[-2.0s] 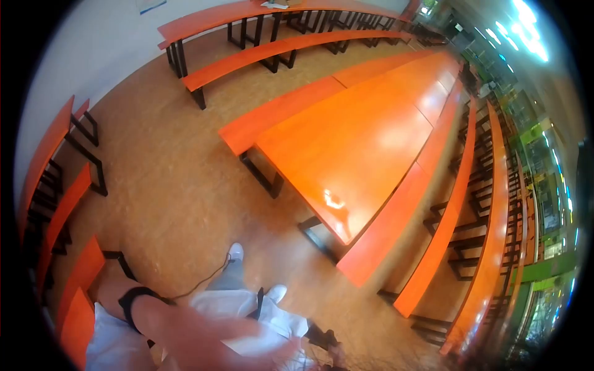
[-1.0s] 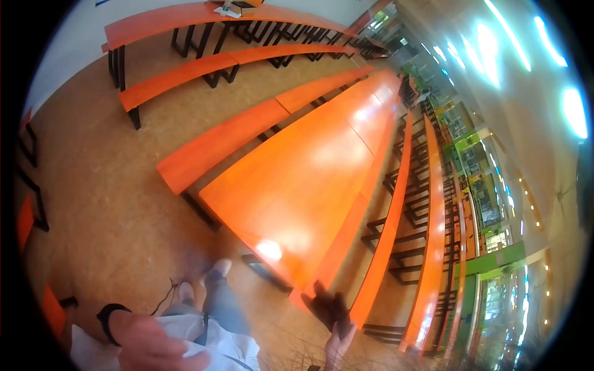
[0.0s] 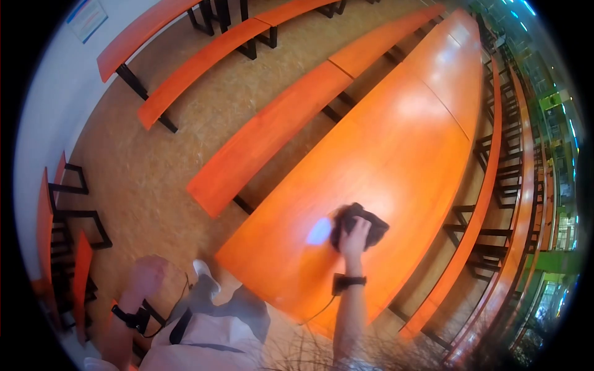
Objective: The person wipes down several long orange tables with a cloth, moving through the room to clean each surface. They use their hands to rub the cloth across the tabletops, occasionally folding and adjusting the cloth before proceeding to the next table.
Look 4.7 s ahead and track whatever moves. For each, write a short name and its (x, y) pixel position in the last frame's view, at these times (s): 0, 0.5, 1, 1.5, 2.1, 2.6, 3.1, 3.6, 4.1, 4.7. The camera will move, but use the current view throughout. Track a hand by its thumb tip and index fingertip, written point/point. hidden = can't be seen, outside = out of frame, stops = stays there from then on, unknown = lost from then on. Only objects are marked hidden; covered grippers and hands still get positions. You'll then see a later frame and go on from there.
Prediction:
dark brown cloth: (358, 227) (346, 302) (290, 271) (334, 214) (374, 310) (325, 323) (343, 279) (385, 230) (364, 282) (342, 306)
left hand: (161, 270)/(164, 268) (181, 253)/(187, 249) (270, 316)/(272, 314) (328, 271)/(337, 269) (284, 323)/(290, 322) (270, 363)/(276, 362) (329, 334)/(340, 329) (311, 294)/(316, 289) (299, 360)/(305, 354) outside
right hand: (345, 226)/(356, 219) (320, 302)/(329, 304) (262, 258)/(263, 251) (319, 204)/(321, 198) (367, 304)/(376, 305) (296, 313)/(304, 310) (327, 265)/(335, 260) (371, 213)/(379, 208) (338, 289)/(350, 285) (309, 310)/(318, 305)

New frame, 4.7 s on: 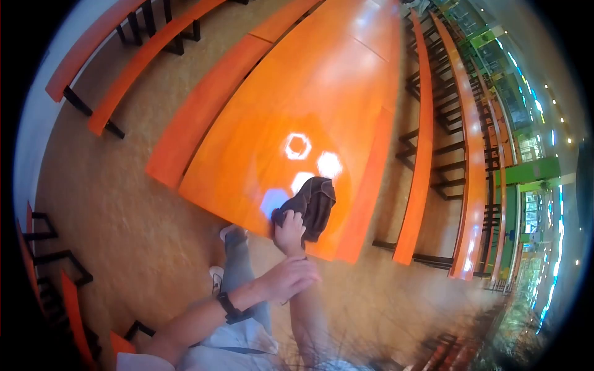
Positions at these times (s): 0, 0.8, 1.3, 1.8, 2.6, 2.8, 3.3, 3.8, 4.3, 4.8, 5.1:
dark brown cloth: (308, 207) (296, 125) (270, 182) (233, 185) (232, 114) (230, 126) (211, 172) (223, 171) (255, 99) (305, 93) (359, 185)
left hand: (312, 280)/(318, 276) (309, 139)/(310, 140) (268, 272)/(262, 270) (210, 236)/(209, 239) (220, 108)/(219, 116) (223, 144)/(221, 146) (203, 216)/(204, 215) (213, 224)/(212, 233) (222, 139)/(227, 137) (152, 175)/(155, 175) (144, 257)/(145, 255)
right hand: (278, 221)/(285, 213) (272, 126)/(277, 119) (238, 202)/(246, 194) (201, 186)/(207, 180) (211, 106)/(223, 99) (213, 120)/(224, 112) (208, 207)/(218, 201) (217, 186)/(228, 183) (258, 107)/(263, 98) (308, 106)/(315, 103) (343, 180)/(353, 178)

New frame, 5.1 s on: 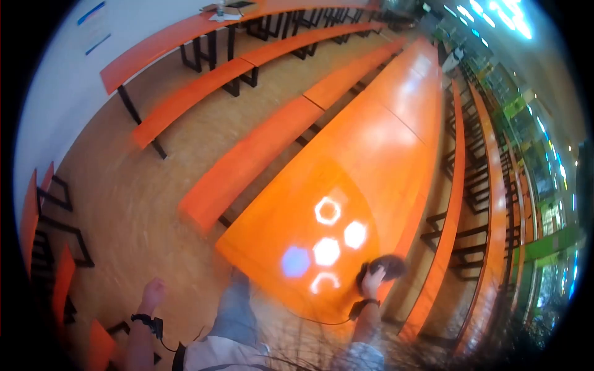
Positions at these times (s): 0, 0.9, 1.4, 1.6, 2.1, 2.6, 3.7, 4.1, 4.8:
dark brown cloth: (381, 272) (301, 347) (235, 330) (217, 320) (116, 354) hidden hidden hidden hidden
left hand: (162, 284)/(163, 283) outside outside outside outside unknown
right hand: (368, 265)/(377, 265) (306, 346)/(307, 338) (242, 337)/(237, 329) (218, 322)/(214, 313) (119, 356)/(114, 351) unknown

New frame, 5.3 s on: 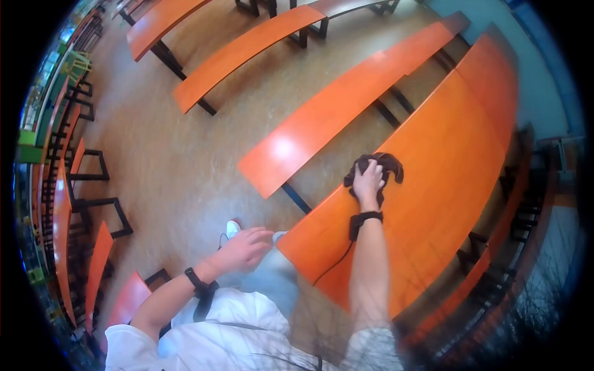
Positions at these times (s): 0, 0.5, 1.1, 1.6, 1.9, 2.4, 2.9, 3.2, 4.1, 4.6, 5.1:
dark brown cloth: (375, 174) (318, 250) (380, 311) (419, 292) (415, 292) (358, 294) (324, 280) (326, 285) (220, 201) (132, 33) (133, 46)
left hand: (262, 254)/(270, 246) (277, 340)/(291, 337) (278, 307)/(286, 304) (282, 218)/(287, 213) (262, 232)/(268, 227) (191, 253)/(193, 246) (155, 307)/(157, 306) (166, 307)/(167, 304) (114, 211)/(116, 210) (124, 201)/(127, 203) (86, 109)/(87, 109)
right hand: (356, 166)/(367, 162) (297, 252)/(311, 249) (383, 302)/(388, 307) (424, 289)/(427, 295) (415, 282)/(419, 286) (337, 290)/(349, 290) (313, 270)/(325, 265) (315, 273)/(326, 269) (224, 192)/(228, 186) (133, 26)/(134, 22) (136, 41)/(137, 36)

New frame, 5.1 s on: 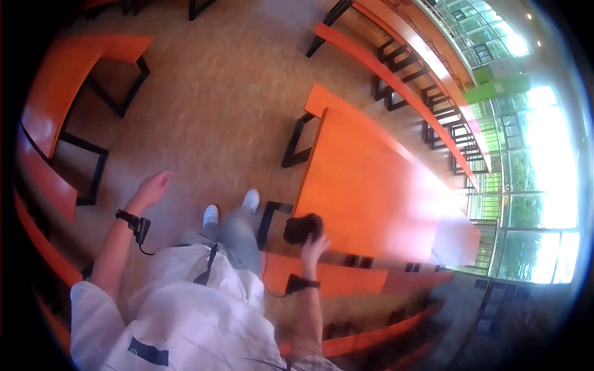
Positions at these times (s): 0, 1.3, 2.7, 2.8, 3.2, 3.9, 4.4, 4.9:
dark brown cloth: (303, 229) (338, 145) (54, 87) (56, 92) (38, 128) (40, 142) (46, 144) (35, 137)
left hand: (166, 184)/(168, 180) (135, 133)/(135, 133) (55, 169)/(57, 170) (56, 177)/(59, 178) (62, 214)/(66, 216) (46, 228)/(48, 227) unknown
right hand: (312, 236)/(322, 234) (339, 139)/(347, 137) (59, 74)/(57, 71) (54, 89)/(53, 87) (37, 143)/(35, 144) (44, 154)/(42, 150) (47, 158)/(46, 154) (34, 149)/(33, 145)

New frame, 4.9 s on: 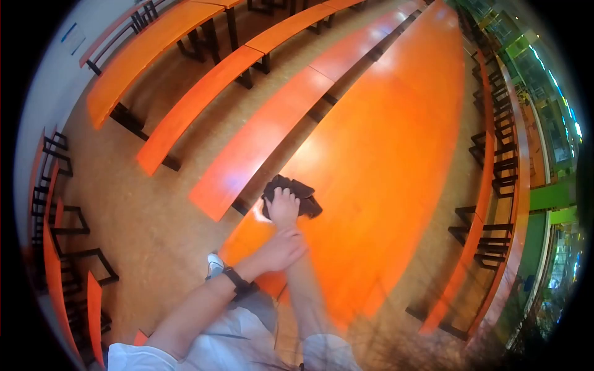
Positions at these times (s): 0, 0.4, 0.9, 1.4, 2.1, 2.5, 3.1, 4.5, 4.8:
dark brown cloth: (291, 198) (334, 231) (297, 287) (290, 280) (326, 171) (323, 179) (256, 265) (155, 194) (83, 138)
left hand: (303, 248)/(304, 251) (337, 292)/(335, 291) (280, 350)/(283, 349) (269, 330)/(273, 332) (254, 266)/(257, 261) (188, 281)/(190, 275) (134, 288)/(135, 286) (99, 265)/(101, 264) (110, 271)/(111, 270)
right hand: (269, 199)/(279, 194) (313, 228)/(325, 225) (271, 286)/(284, 284) (268, 270)/(280, 269) (306, 162)/(321, 159) (303, 177)/(317, 170) (240, 262)/(253, 260) (150, 182)/(157, 179) (85, 129)/(88, 127)

